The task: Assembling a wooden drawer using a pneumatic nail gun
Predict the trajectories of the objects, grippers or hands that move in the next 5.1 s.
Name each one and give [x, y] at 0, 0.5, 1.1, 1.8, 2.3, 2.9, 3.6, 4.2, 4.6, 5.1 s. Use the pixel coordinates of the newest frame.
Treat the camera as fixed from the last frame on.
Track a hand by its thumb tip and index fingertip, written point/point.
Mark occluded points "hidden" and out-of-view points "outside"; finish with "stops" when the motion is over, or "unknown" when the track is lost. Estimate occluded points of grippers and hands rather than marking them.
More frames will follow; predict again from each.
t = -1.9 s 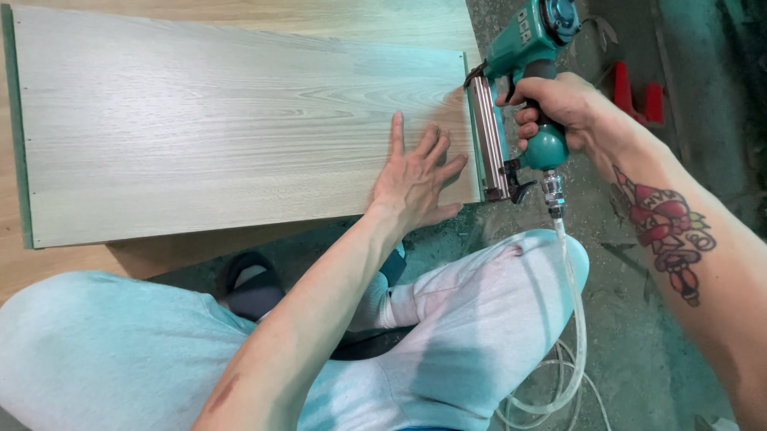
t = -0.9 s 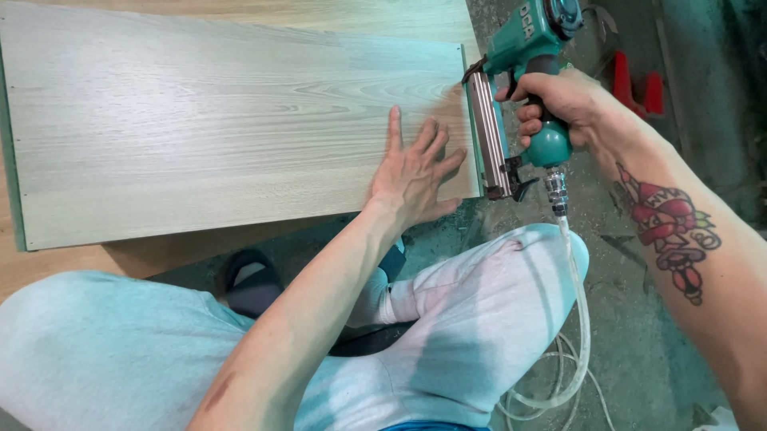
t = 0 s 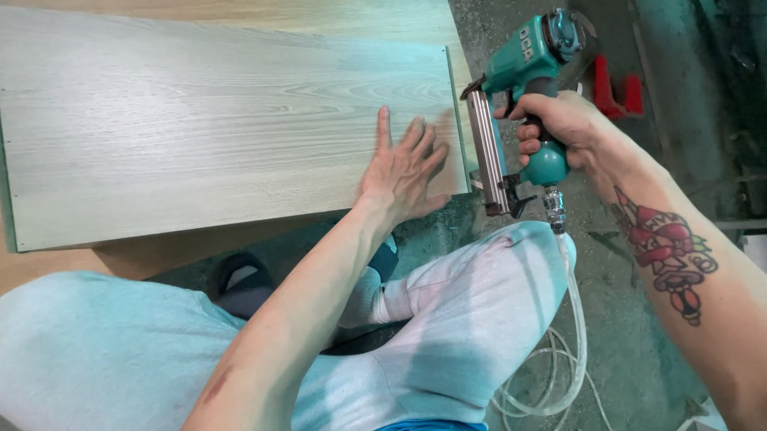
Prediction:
teal pneumatic nail gun: [520, 81] [509, 95] [508, 92] [515, 104] [510, 132] [507, 131] [514, 170] [512, 171] [632, 159] [589, 237]
left hand: [443, 198]/[445, 152] [443, 197]/[442, 150] [443, 196]/[442, 150] [442, 198]/[440, 153] [442, 198]/[437, 150] [440, 197]/[436, 150] [431, 196]/[430, 146] [434, 197]/[433, 141] [465, 224]/[461, 156] [485, 295]/[480, 223]
right hand: [513, 113]/[519, 112] [502, 127]/[510, 125] [501, 125]/[510, 124] [505, 135]/[514, 136] [502, 164]/[510, 168] [502, 164]/[509, 166] [510, 203]/[509, 206] [512, 205]/[500, 204] [610, 192]/[582, 166] [577, 259]/[562, 217]

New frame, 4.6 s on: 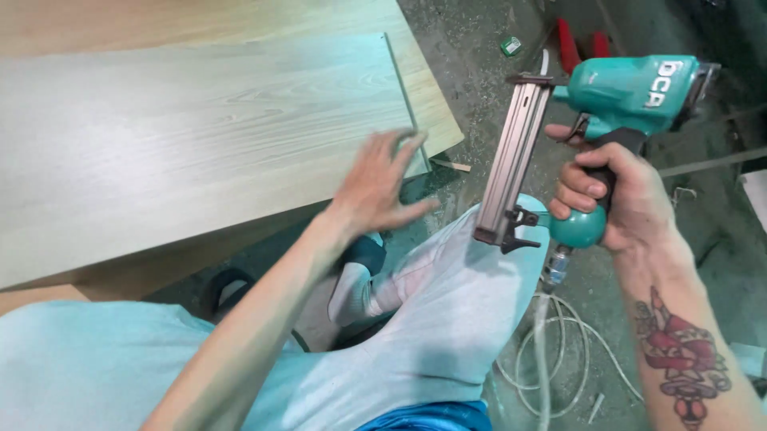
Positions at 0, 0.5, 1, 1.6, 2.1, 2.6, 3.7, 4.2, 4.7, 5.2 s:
teal pneumatic nail gun: [593, 126] [561, 212] [569, 231] [612, 268] [527, 264] [467, 239] [470, 248] [479, 250] [489, 248] [537, 254]
left hand: [438, 211]/[427, 141] [463, 282]/[448, 211] [434, 310]/[411, 282] [383, 365]/[360, 342] [424, 357]/[394, 311] [413, 361]/[387, 299] [423, 366]/[390, 305] [428, 368]/[399, 304] [429, 366]/[397, 301] [491, 360]/[472, 317]
right hand: [574, 164]/[545, 139] [549, 236]/[530, 195] [551, 252]/[538, 217] [600, 280]/[589, 248] [525, 283]/[506, 257] [510, 268]/[495, 260] [437, 332]/[440, 327] [440, 337]/[440, 334] [495, 339]/[493, 336] [481, 349]/[481, 336]

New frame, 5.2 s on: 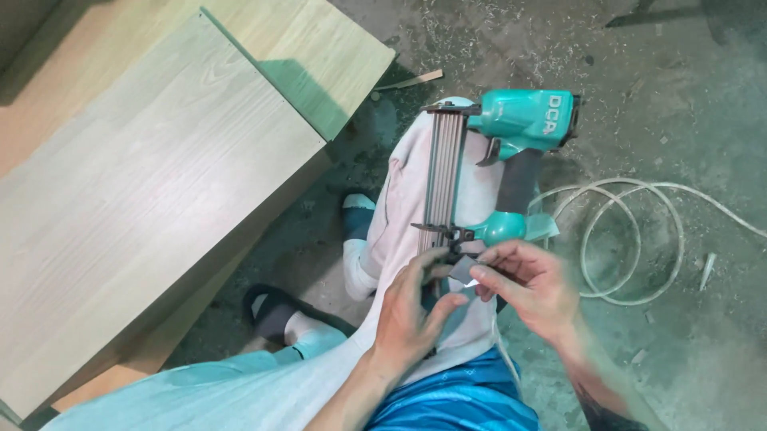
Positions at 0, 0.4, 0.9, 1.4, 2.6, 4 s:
teal pneumatic nail gun: [509, 146] [509, 141] [518, 98] [546, 96] [551, 102] [517, 128]
strip of silver brad nails: [465, 269] [473, 260] [461, 142] [434, 115] [434, 110] [429, 107]
left hand: [466, 296]/[444, 251] [458, 278]/[456, 266] [465, 282]/[465, 268] [464, 280]/[461, 263] [465, 278]/[460, 261] [464, 271]/[453, 260]
right hand: [483, 275]/[483, 260] [487, 264]/[483, 256] [485, 153]/[479, 121] [468, 120]/[466, 98] [453, 122]/[468, 111] [472, 253]/[468, 248]

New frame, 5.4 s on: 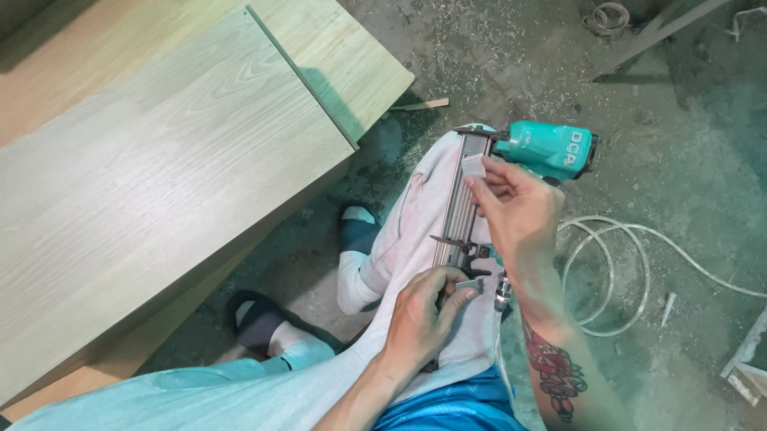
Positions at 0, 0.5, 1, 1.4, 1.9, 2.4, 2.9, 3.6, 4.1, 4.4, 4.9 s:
strip of silver brad nails: [469, 285] [469, 284] [468, 283] [465, 267] [497, 215] [466, 192] [493, 209] [466, 198] [466, 195] [467, 192] [462, 187]
left hand: [472, 295]/[464, 284] [473, 295]/[465, 285] [471, 294]/[465, 283] [462, 273]/[462, 268] [462, 278]/[461, 280] [464, 282]/[462, 280] [463, 282]/[462, 280] [465, 282]/[464, 281] [465, 281]/[465, 280] [464, 281]/[464, 281] [457, 274]/[458, 272]
right hand: [474, 181]/[483, 159] [468, 190]/[473, 173] [474, 182]/[473, 166] [479, 266]/[472, 242] [500, 229]/[502, 225] [493, 198]/[480, 185] [498, 212]/[498, 197] [477, 202]/[476, 188] [472, 194]/[473, 187] [469, 192]/[472, 178] [464, 181]/[476, 179]

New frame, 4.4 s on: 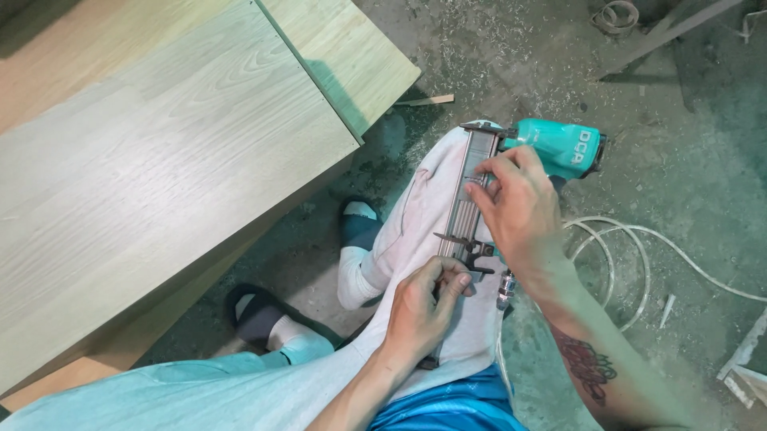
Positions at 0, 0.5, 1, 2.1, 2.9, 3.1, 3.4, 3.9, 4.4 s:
short strip of silver brad nails: hidden [464, 266] [464, 258] [467, 205] stops
left hand: [466, 280]/[466, 280] [459, 273]/[460, 271] [456, 266]/[456, 262] [464, 277]/[458, 270] [464, 275]/[459, 270] [463, 276]/[459, 268] [460, 275]/[457, 268] [452, 285]/[445, 269] [456, 335]/[430, 283]
right hand: [472, 190]/[476, 176] [467, 178]/[479, 177] [472, 272]/[474, 231] [473, 214]/[483, 195] [459, 212]/[473, 202] [468, 214]/[482, 196] [464, 222]/[463, 212] [471, 216]/[469, 204] [550, 187]/[560, 179]

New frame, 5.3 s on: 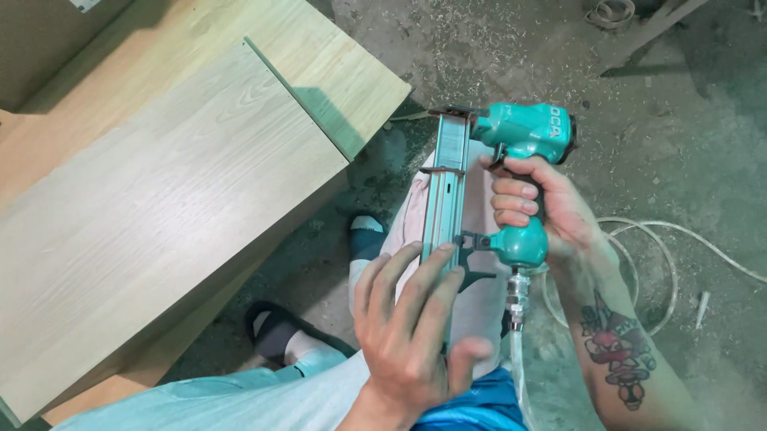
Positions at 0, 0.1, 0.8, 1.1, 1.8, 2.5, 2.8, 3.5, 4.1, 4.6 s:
teal pneumatic nail gun: [509, 153] [502, 163] [485, 165] [471, 123] [402, 108] [377, 103] [380, 102] [338, 40] [318, 31] [318, 32]
left hand: [486, 334]/[461, 271] [474, 297]/[456, 248] [382, 254]/[361, 211] [333, 184]/[303, 149] [353, 167]/[331, 124] [350, 154]/[327, 122] [352, 155]/[330, 122] [352, 148]/[334, 114] [340, 136]/[340, 110] [341, 137]/[341, 109]
right hand: [515, 164]/[491, 161] [503, 177]/[479, 171] [482, 169]/[487, 179] [466, 140]/[455, 144] [405, 131]/[417, 142] [388, 136]/[390, 142] [391, 134]/[391, 139] [354, 76]/[355, 80] [335, 63]/[341, 63] [335, 63]/[338, 66]

